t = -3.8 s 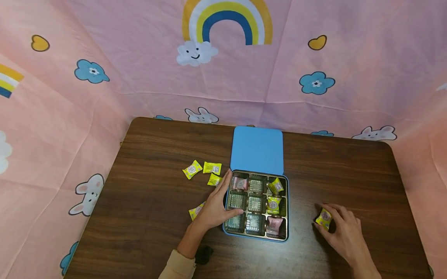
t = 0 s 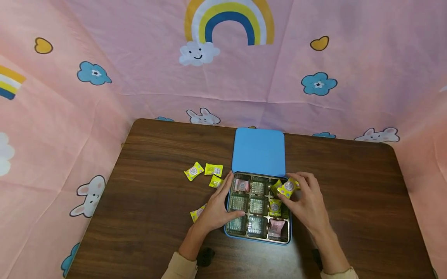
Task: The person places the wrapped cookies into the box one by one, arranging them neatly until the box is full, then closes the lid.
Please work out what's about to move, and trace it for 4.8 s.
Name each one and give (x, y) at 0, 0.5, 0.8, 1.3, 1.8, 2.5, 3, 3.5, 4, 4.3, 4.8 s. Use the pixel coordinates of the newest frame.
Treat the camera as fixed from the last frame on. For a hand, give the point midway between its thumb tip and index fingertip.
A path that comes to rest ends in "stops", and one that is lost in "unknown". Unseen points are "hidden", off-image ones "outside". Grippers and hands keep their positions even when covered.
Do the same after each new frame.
yellow wrapped cookie: (288, 188) (276, 183) (271, 182) (265, 181) (256, 188) stops
left hand: (231, 193) (231, 192) (231, 191) (231, 192) (231, 192) (231, 193) (231, 193) (225, 194) (222, 194) (216, 195) (211, 200)
right hand: (276, 186) (264, 180) (259, 179) (253, 179) (251, 180) (260, 183) (264, 185) (271, 189) (273, 192) (276, 199) (274, 207)

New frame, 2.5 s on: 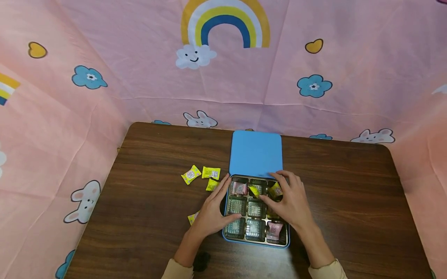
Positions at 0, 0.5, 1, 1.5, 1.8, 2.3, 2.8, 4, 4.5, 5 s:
yellow wrapped cookie: (194, 218) (194, 218) (194, 218) (194, 218) (194, 218) (194, 218) (205, 217) (202, 219) (204, 215) (205, 213)
left hand: (229, 196) (229, 196) (223, 197) (220, 197) (214, 199) (209, 203) (203, 208) (199, 214) (200, 211) (201, 209)
right hand: (258, 186) (262, 187) (270, 191) (271, 195) (274, 202) (273, 209) (273, 217) (273, 223) stops

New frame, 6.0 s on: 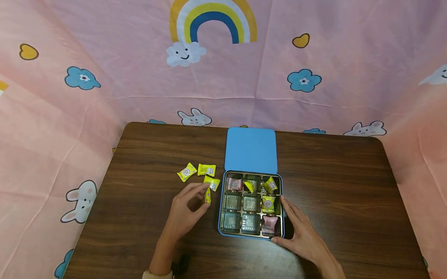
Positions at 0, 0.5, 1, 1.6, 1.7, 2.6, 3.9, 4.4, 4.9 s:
yellow wrapped cookie: (207, 195) (214, 193) (228, 196) (233, 197) (233, 198) stops
left hand: (202, 194) (209, 192) (221, 192) (227, 196) (228, 196) (224, 193) (209, 184) stops

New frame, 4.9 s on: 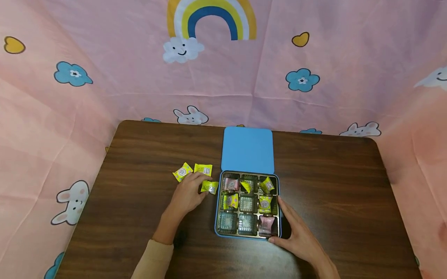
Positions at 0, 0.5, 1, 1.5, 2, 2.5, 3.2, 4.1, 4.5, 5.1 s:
yellow wrapped cookie: (209, 187) (210, 188) (209, 188) (209, 184) (211, 186) (217, 189) (229, 194) (244, 202) stops
left hand: (203, 187) (204, 189) (202, 188) (203, 185) (205, 187) (211, 190) (223, 195) (237, 202) (240, 202) (235, 198)

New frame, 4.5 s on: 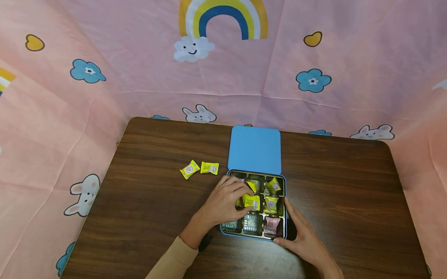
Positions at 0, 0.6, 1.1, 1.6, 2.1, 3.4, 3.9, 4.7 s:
left hand: (246, 201) (241, 197) (227, 181) (217, 172) (212, 170) (207, 169) (206, 167) (211, 174)

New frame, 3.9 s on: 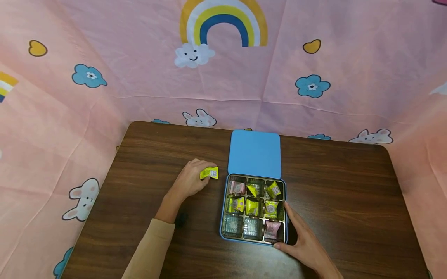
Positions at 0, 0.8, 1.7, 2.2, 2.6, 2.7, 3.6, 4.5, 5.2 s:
yellow wrapped cookie: (210, 173) (214, 178) (221, 189) (224, 196) (225, 204) (225, 206) (227, 216) (231, 225) (231, 225)
left hand: (206, 172) (211, 178) (218, 189) (221, 196) (222, 203) (222, 204) (225, 213) (227, 218) (217, 202)

